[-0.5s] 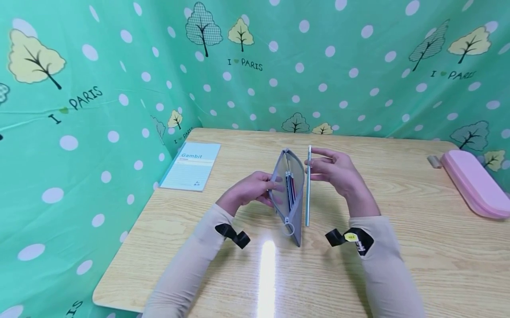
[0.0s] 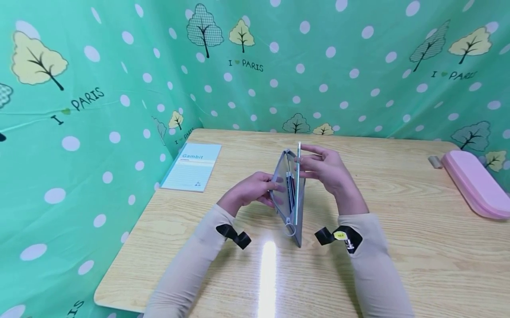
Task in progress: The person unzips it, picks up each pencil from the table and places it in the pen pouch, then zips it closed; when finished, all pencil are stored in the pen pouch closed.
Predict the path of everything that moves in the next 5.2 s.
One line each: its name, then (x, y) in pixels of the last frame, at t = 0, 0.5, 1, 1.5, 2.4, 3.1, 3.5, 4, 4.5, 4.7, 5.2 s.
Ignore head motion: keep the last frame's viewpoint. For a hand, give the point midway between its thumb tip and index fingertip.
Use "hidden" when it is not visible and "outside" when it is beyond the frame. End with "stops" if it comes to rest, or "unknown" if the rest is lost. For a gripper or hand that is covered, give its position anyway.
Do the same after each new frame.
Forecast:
gray mesh pen pouch: (288, 195) (287, 196) (288, 196) (288, 196) (288, 195) (288, 194) (288, 188) (287, 186) (296, 184) (299, 179) (307, 178)
left hand: (280, 187) (279, 186) (280, 187) (280, 187) (280, 186) (280, 187) (280, 185) (279, 184) (281, 175) (283, 170) (299, 182)
right hand: (298, 153) (296, 150) (301, 146) (293, 152) (291, 156) (297, 157) (282, 221) (286, 221) (288, 197) (293, 182) (296, 172)

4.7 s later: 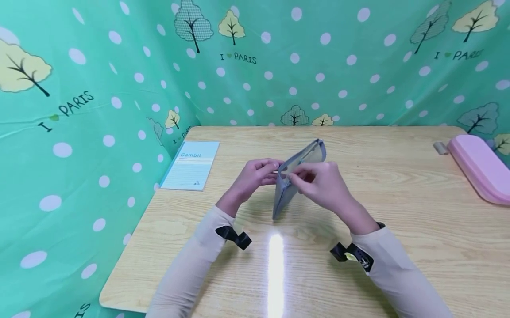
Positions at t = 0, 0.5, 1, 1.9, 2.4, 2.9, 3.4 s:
gray mesh pen pouch: (295, 175) (303, 173) (312, 182) (309, 186) (306, 184) (300, 181) (300, 180)
left hand: (279, 165) (295, 177) (293, 178) (285, 170) (276, 163) (269, 160) (262, 159)
right hand: (288, 178) (291, 168) (293, 168) (309, 166) (323, 159) (334, 158) (355, 156)

